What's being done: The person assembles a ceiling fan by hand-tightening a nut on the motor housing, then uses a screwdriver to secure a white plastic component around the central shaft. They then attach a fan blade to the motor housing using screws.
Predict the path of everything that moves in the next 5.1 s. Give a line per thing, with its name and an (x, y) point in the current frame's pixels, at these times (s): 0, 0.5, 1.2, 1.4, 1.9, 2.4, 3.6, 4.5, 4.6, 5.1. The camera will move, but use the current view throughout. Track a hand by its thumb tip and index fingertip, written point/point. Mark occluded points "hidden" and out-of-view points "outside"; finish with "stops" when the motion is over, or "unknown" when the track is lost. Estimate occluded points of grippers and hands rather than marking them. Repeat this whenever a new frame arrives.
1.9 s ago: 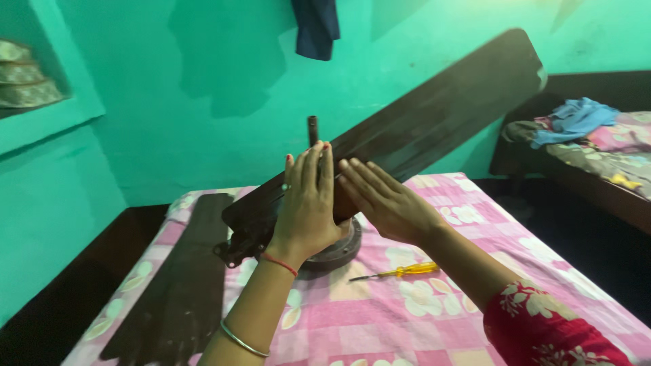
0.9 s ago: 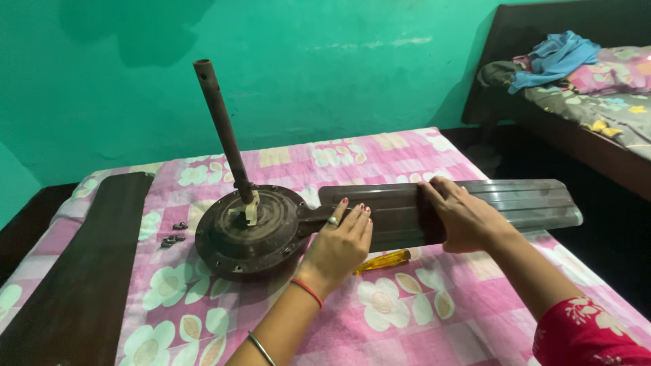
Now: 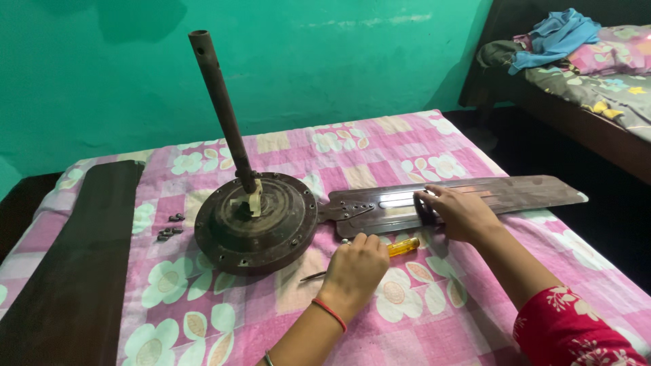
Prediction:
dark brown fan blade: (453, 200) (451, 196) (456, 205) (457, 204) (453, 191) (429, 179) (420, 180) (398, 182) stops
yellow-handled screwdriver: (368, 255) (309, 195) (333, 245) (330, 269) stops
left hand: (373, 260)/(376, 255) (314, 190)/(309, 177) (344, 244)/(348, 231) (347, 274)/(350, 259) (365, 235)/(348, 222) (337, 221)/(353, 218) (279, 198)/(278, 209) (142, 255)/(142, 238) (138, 254)/(138, 238) (126, 246)/(127, 237)
right hand: (440, 229)/(414, 190) (435, 222)/(418, 184) (400, 224)/(371, 199) (400, 222)/(380, 199) (417, 203)/(402, 174) (396, 204)/(375, 175) (344, 212)/(347, 207) (171, 230)/(164, 228) (175, 229)/(165, 225) (176, 233)/(169, 229)

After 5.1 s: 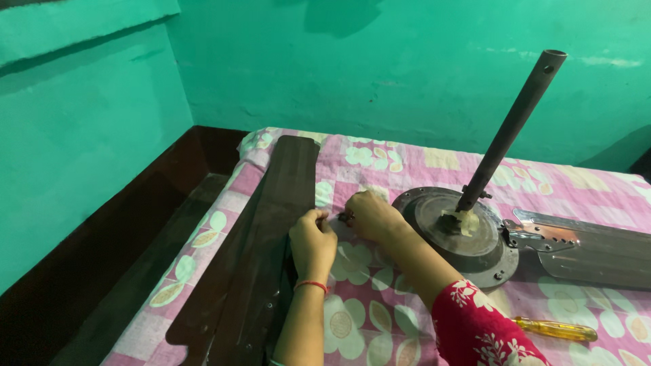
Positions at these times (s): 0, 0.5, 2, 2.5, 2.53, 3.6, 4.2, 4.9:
small dark screw: hidden hidden (338, 257) (338, 257) (338, 257) (338, 257) (338, 258) (512, 232)
small dark screw: (345, 218) hidden (335, 259) stops
left hand: (325, 220)/(326, 212) (323, 216)/(322, 210) (319, 216)/(319, 209) (326, 232)/(329, 216) (326, 232)/(330, 216) (325, 218)/(325, 216) (326, 220)/(325, 217) (450, 265)/(449, 259)
right hand: (355, 221)/(348, 215) (341, 259)/(337, 252) (363, 199)/(356, 192) (354, 210)/(341, 204) (357, 211)/(342, 205) (350, 243)/(341, 237) (347, 263)/(338, 254) (522, 239)/(522, 225)

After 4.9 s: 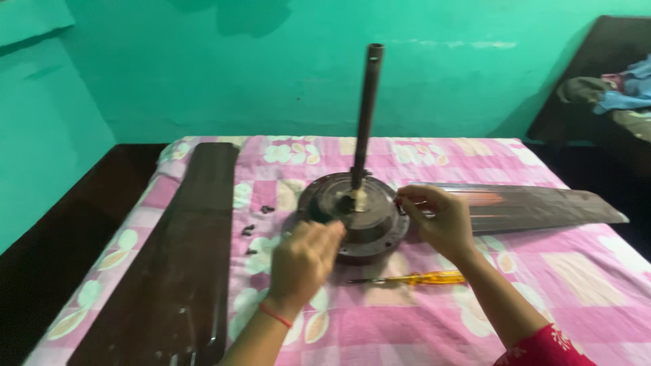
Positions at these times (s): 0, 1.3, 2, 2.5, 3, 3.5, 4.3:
yellow-handled screwdriver: (413, 279) (413, 279) (413, 279) (413, 279) (413, 279) (414, 279) (415, 159)
small dark screw: (398, 198) (416, 192) (403, 194) (400, 194) (400, 196) hidden hidden
left hand: (337, 237)/(337, 232) (443, 215)/(454, 216) (444, 210)/(456, 216) (442, 212)/(452, 224) (442, 219)/(450, 221) (466, 278)/(447, 263) (416, 163)/(406, 148)
right hand: (400, 203)/(399, 190) (425, 191)/(422, 184) (411, 193)/(407, 186) (410, 195)/(402, 187) (410, 198)/(401, 189) (409, 198)/(402, 193) (412, 197)/(404, 186)

